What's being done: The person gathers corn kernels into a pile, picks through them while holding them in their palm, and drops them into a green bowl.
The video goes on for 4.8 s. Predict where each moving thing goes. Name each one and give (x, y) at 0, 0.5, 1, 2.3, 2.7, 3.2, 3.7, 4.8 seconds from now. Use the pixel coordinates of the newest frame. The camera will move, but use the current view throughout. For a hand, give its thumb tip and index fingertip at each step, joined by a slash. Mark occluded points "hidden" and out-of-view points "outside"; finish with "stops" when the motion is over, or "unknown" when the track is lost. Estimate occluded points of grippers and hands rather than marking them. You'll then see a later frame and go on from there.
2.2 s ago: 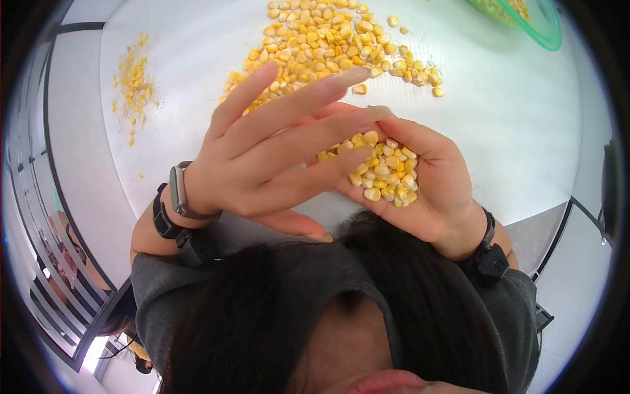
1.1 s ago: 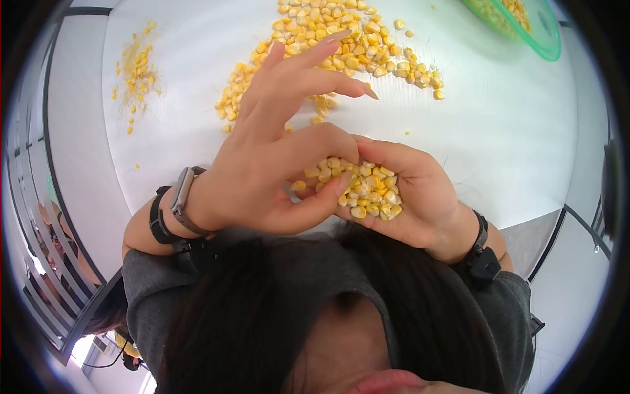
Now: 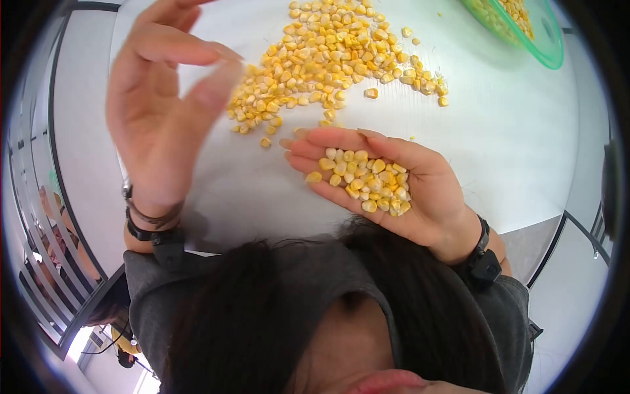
large handful of corn kernels: (368, 180) (361, 194) (438, 138) (417, 147) (399, 162) (394, 165) (393, 157) (380, 160)
left hand: (201, 78)/(198, 70) (313, 118)/(328, 109) (301, 127)/(326, 115) (133, 29)/outside (363, 216)/(390, 162) (364, 237)/(391, 186) (356, 225)/(378, 157) (333, 168)/(310, 146)
right hand: (373, 126)/(311, 137) (362, 141)/(302, 157) (457, 90)/(396, 63) (436, 98)/(369, 83) (412, 110)/(348, 106) (403, 109)/(334, 100) (400, 113)/(343, 104) (397, 114)/(331, 113)

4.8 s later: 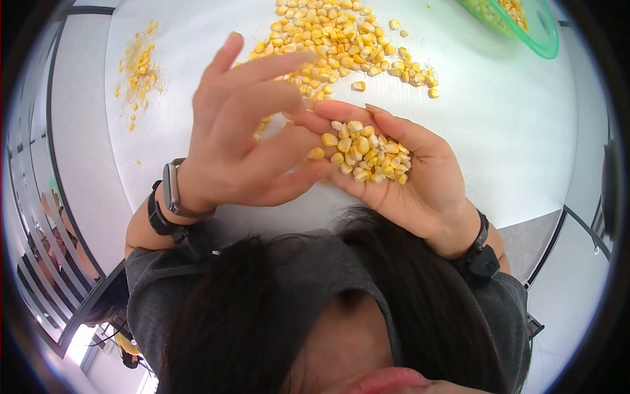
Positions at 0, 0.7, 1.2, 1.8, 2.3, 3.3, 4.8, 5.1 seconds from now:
large handful of corn kernels: (367, 153) (369, 151) (364, 150) (375, 148) (390, 155) (364, 157) (370, 143) (355, 145)
left hand: (320, 162)/(295, 140) (262, 112)/(258, 112) (103, 84)/(101, 75) (321, 196)/(353, 106) (356, 228)/(377, 149) (365, 231)/(408, 232) (322, 192)/(329, 123) (305, 181)/(317, 110)
right hand: (383, 105)/(317, 107) (383, 104)/(318, 103) (378, 105)/(315, 108) (392, 99)/(325, 93) (394, 106)/(330, 91) (374, 107)/(308, 100) (389, 102)/(344, 88) (373, 101)/(325, 92)

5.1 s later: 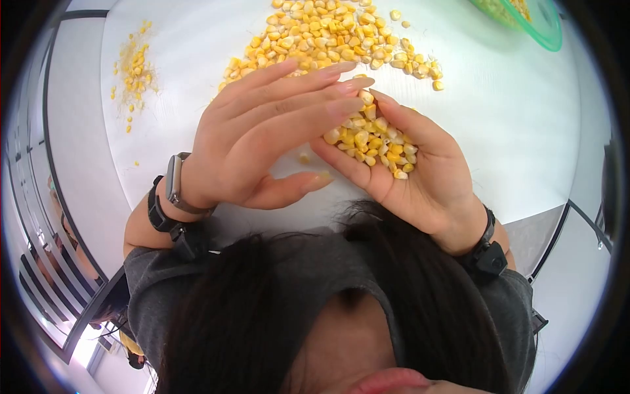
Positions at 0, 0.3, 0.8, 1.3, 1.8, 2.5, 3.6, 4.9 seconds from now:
large handful of corn kernels: (373, 138) (370, 139) (375, 154) (372, 153) (374, 157) (369, 152) (365, 154) (370, 158)
left hand: (323, 176)/(334, 101) (327, 153)/(346, 78) (357, 158)/(392, 100) (336, 129)/(379, 95) (341, 116)/(377, 101) (351, 164)/(385, 106) (336, 148)/(374, 109) (353, 151)/(382, 115)
right hand: (392, 93)/(341, 83) (392, 90)/(338, 87) (384, 110)/(340, 108) (396, 106)/(346, 96) (387, 122)/(334, 102) (403, 165)/(342, 114) (410, 172)/(331, 119) (392, 137)/(341, 115)

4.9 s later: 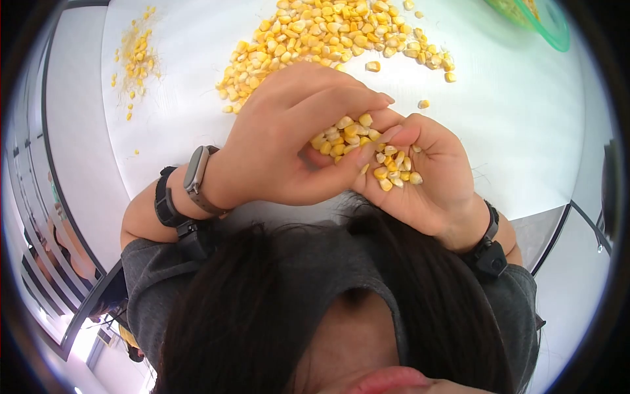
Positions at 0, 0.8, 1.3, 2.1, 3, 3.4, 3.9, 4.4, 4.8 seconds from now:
large handful of corn kernels: (367, 149) (359, 147) (358, 146) (364, 148) (358, 148) (360, 147) (384, 120) hidden hidden
left hand: (351, 141)/(380, 104) (349, 145)/(380, 106) (344, 144)/(374, 103) (355, 186)/(382, 102) (347, 167)/(375, 100) (314, 254)/(374, 62) (258, 271)/(248, 27) (270, 267)/(323, 76) (270, 265)/(331, 85)
right hand: (391, 127)/(338, 103) (394, 162)/(334, 111) (392, 156)/(342, 123) (387, 107)/(327, 103) (375, 115)/(333, 110) (388, 99)/(320, 93) (422, 87)/(342, 66) unknown

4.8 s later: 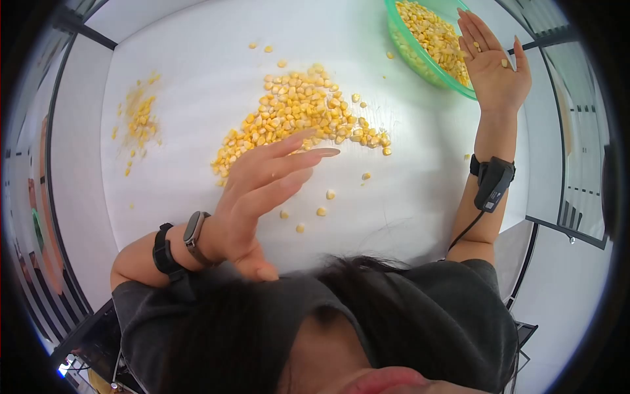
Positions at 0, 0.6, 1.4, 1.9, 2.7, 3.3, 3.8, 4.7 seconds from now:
left hand: (270, 288)/(306, 177) (274, 288)/(315, 179) (325, 283)/(350, 166) (80, 114)/(59, 72) (89, 145)/(75, 71) (120, 145)/(110, 90) (126, 154)/(121, 97) (108, 149)/(116, 109)
right hand: (512, 38)/(470, 15) (495, 33)/(472, 12) (484, 7)/outside (111, 7)/(59, 72) (438, 195)/(342, 146) (462, 145)/(470, 158) (483, 73)/(490, 68) (362, 105)/(360, 104)

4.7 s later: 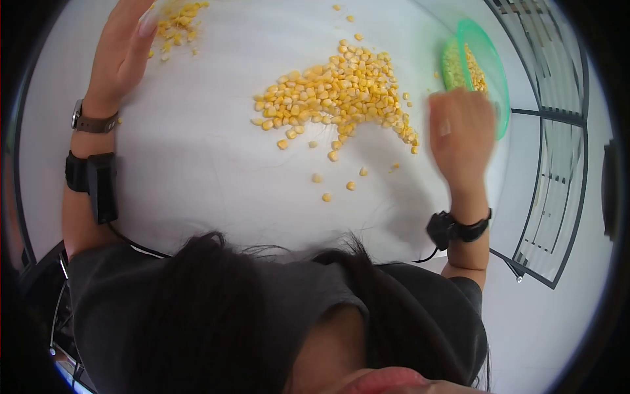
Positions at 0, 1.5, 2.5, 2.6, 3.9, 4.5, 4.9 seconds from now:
small handful of corn kernels: hidden hidden (388, 137) (382, 145) (375, 154) stops
left hand: (171, 6)/outside (170, 12)/(186, 1) (244, 47)/outside (297, 126)/(344, 55) (322, 107)/(326, 101) outside outside
right hand: (436, 106)/(437, 105) (357, 44)/(361, 65) (411, 112)/(376, 74) (407, 116)/(368, 79) (392, 118)/(351, 90) (395, 119)/(360, 91) (390, 122)/(357, 96)

